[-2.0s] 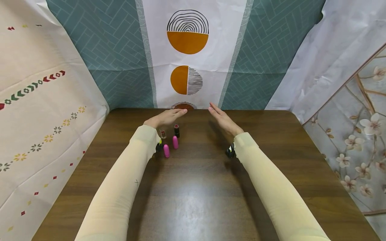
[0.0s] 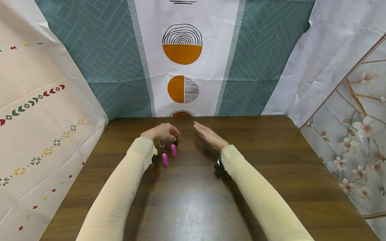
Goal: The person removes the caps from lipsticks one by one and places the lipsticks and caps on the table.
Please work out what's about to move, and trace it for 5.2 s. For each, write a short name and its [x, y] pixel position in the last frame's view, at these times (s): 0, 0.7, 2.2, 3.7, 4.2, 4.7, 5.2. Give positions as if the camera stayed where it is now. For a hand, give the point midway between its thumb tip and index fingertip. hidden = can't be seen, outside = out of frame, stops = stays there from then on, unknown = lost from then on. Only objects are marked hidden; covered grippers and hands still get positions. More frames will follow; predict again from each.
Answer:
black lipstick tube: [176, 143] [181, 141] [191, 137] [196, 134] stops
black lipstick cap: [175, 138] [180, 136] [191, 130] [196, 127] [196, 126] [197, 126] [192, 119]
left hand: [176, 137] [180, 132] [194, 125] [198, 120] [199, 119] [198, 119] [194, 114]
right hand: [193, 124] [190, 128] [189, 135] [194, 132] [194, 132] [194, 132] [195, 136]

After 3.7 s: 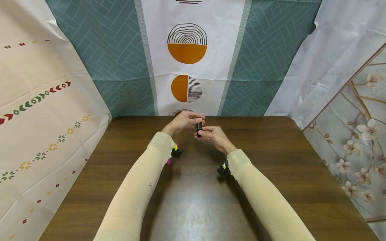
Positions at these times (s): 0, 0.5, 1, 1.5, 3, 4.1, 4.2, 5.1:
black lipstick tube: [199, 133] [200, 133] [200, 134] [200, 134] [222, 126] [232, 131] [232, 132] [233, 137]
black lipstick cap: [199, 126] [199, 125] [200, 125] [195, 118] [210, 125] [218, 136] [219, 137] [224, 138]
left hand: [201, 119] [202, 119] [202, 118] [197, 113] [212, 120] [221, 131] [222, 132] [226, 136]
right hand: [197, 131] [196, 131] [197, 131] [198, 135] [220, 126] [230, 133] [230, 133] [231, 139]

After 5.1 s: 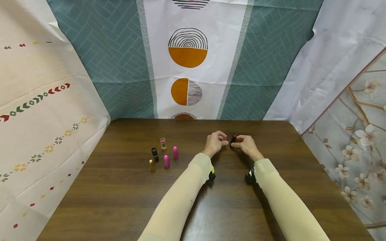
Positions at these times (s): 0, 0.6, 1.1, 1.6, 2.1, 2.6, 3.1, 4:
left hand: [226, 140] [227, 141] [227, 137] [225, 129] [215, 121] [201, 123] [190, 127] [182, 134]
right hand: [231, 143] [230, 144] [231, 141] [232, 132] [228, 126] [217, 131] [206, 136] [200, 139]

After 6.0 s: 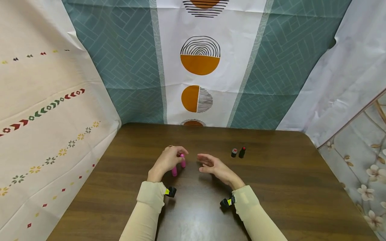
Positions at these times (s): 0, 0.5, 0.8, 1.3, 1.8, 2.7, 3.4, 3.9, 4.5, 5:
pink lipstick tube: [183, 164] [191, 162] [195, 162] [199, 162] [201, 160] [207, 159] [209, 157] [213, 155] [230, 145] [243, 145]
pink lipstick cap: [182, 157] [188, 154] [191, 153] [195, 151] [201, 151] [207, 149] [204, 140] [207, 139] [215, 143] [227, 146]
left hand: [184, 157] [190, 152] [193, 151] [196, 148] [202, 148] [208, 142] [204, 132] [207, 132] [215, 135] [228, 140]
right hand: [197, 162] [196, 162] [195, 160] [197, 159] [198, 159] [203, 155] [205, 158] [210, 154] [227, 145] [240, 145]

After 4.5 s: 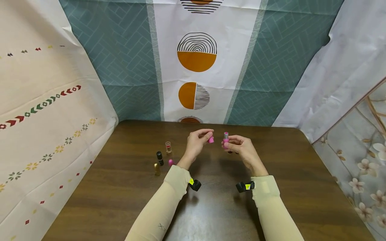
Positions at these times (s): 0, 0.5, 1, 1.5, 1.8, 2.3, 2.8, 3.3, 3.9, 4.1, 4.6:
pink lipstick tube: [226, 141] [238, 141] [244, 143] [244, 148] [241, 153] stops
pink lipstick cap: [211, 139] [223, 142] [230, 147] [232, 152] [232, 155] stops
left hand: [211, 132] [225, 136] [231, 142] [233, 148] [233, 151] [234, 154] [235, 155] [230, 146] [223, 140] [218, 136] [211, 133]
right hand: [223, 142] [236, 141] [241, 145] [241, 150] [239, 155] [238, 158] [239, 157] [243, 149] [233, 137] [229, 137] [221, 139]

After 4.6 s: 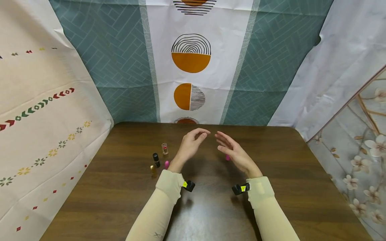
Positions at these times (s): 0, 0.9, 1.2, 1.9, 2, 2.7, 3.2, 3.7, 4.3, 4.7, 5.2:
rose-gold lipstick with clear cap: [165, 149] [165, 149] [165, 149] [165, 149] [165, 149] [165, 150] [170, 149] [181, 147] [191, 151] [195, 153] [199, 153]
left hand: [206, 133] [182, 127] [172, 131] [168, 143] [168, 144] [166, 147] [170, 142] [181, 139] [192, 142] [197, 143] [203, 141]
right hand: [217, 139] [212, 140] [210, 141] [205, 142] [204, 143] [198, 149] [194, 151] [195, 150] [196, 151] [198, 153] [198, 154]

